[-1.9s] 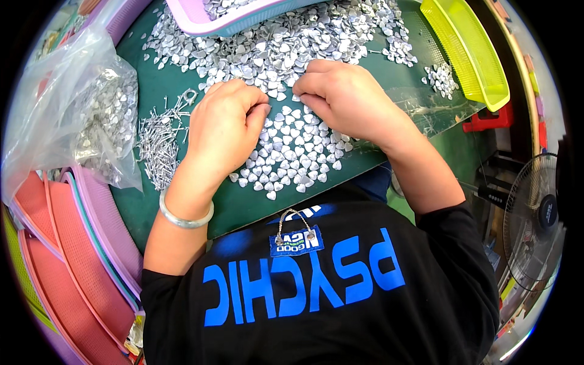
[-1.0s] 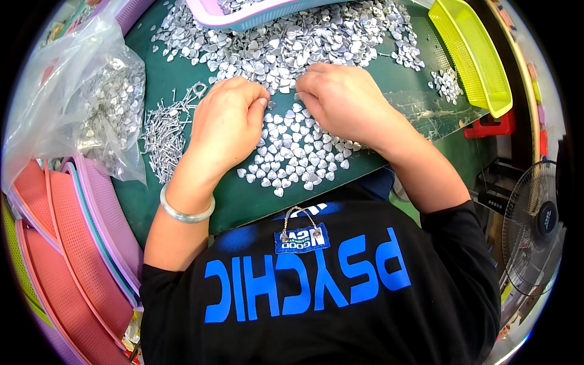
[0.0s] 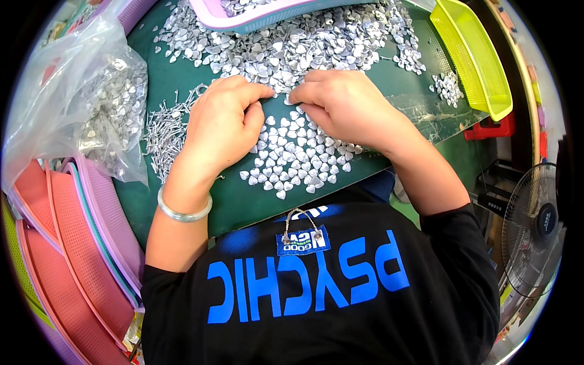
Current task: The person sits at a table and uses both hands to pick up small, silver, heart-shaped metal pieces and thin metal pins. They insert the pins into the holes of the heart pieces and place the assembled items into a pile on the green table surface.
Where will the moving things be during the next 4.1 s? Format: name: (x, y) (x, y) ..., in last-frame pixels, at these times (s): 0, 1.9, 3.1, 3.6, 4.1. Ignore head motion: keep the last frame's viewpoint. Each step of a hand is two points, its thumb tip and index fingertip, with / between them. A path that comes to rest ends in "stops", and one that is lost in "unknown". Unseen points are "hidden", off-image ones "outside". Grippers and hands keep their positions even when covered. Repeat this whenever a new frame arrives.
left hand: (253, 103)/(267, 93) (269, 100)/(273, 93) (259, 108)/(266, 102) stops
right hand: (304, 104)/(301, 103) (295, 99)/(294, 95) (314, 93)/(311, 94) (316, 101)/(306, 98) (311, 98)/(302, 93)

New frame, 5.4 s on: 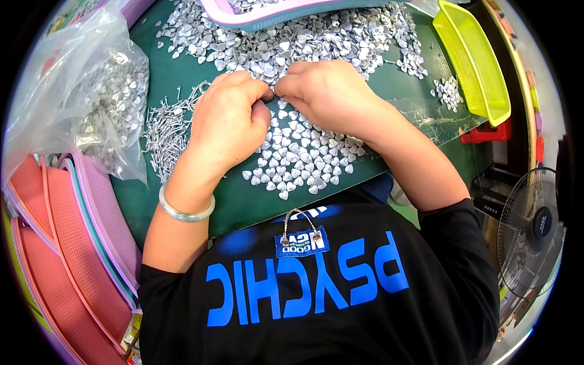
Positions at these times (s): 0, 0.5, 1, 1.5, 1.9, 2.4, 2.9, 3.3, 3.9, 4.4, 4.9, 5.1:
silver heart-shaped metal piece: hidden (304, 141) (306, 142) (348, 94) hidden hidden hidden hidden hidden hidden hidden hidden
small bunch of silver heart pieces: hidden hidden hidden hidden hidden hidden hidden hidden (292, 89) (357, 51) hidden hidden
left hand: (259, 105)/(265, 98) (263, 111)/(271, 105) (263, 109)/(271, 105) (266, 113)/(275, 110) (261, 101)/(282, 82) (262, 108)/(274, 95) (261, 109)/(279, 98) (267, 112)/(278, 106) (265, 111)/(275, 104) (259, 110)/(276, 101) (259, 107)/(273, 93) (260, 108)/(275, 95)
right hand: (291, 95)/(284, 96) (319, 69)/(313, 74) (315, 143)/(311, 139) (351, 93)/(347, 84) (311, 87)/(305, 82) (310, 89)/(303, 88) (303, 89)/(302, 88) (297, 98)/(301, 91) (295, 92)/(298, 90) (371, 30)/(353, 24) (306, 94)/(298, 89) (301, 94)/(298, 91)

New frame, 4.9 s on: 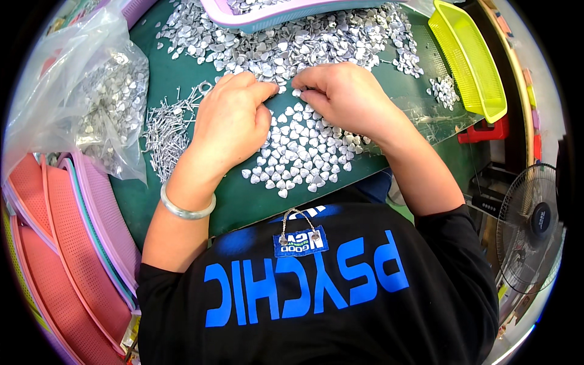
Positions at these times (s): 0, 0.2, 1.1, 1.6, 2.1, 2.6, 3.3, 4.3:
left hand: (258, 106)/(271, 93) (259, 108)/(273, 95) (276, 103)/(275, 95) (275, 114)/(277, 110) (267, 106)/(280, 96) (264, 108)/(272, 101) (237, 97)/(250, 90) (240, 100)/(251, 92)
right hand: (304, 94)/(296, 89) (300, 93)/(296, 91) (319, 85)/(313, 84) (320, 99)/(311, 97) (309, 88)/(299, 83) (303, 87)/(298, 87) (311, 104)/(298, 102) (281, 104)/(279, 99)

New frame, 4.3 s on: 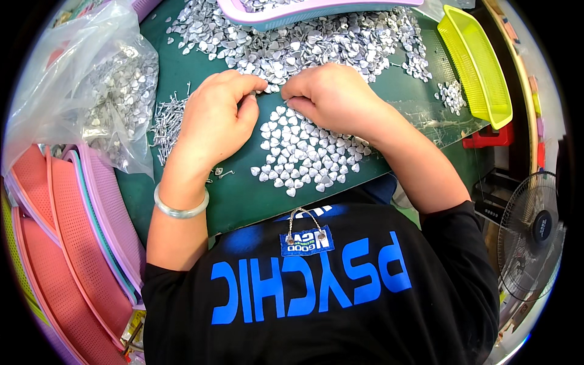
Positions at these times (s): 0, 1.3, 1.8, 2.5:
silver heart-shaped metal piece: hidden (277, 86) (278, 93) (300, 63)
left hand: (251, 98)/(262, 90) (259, 98)/(258, 93) (253, 101)/(252, 100) (242, 100)/(242, 93)
right hand: (292, 103)/(289, 98) (287, 90)/(286, 84) (283, 94)/(284, 91) (290, 57)/(280, 55)

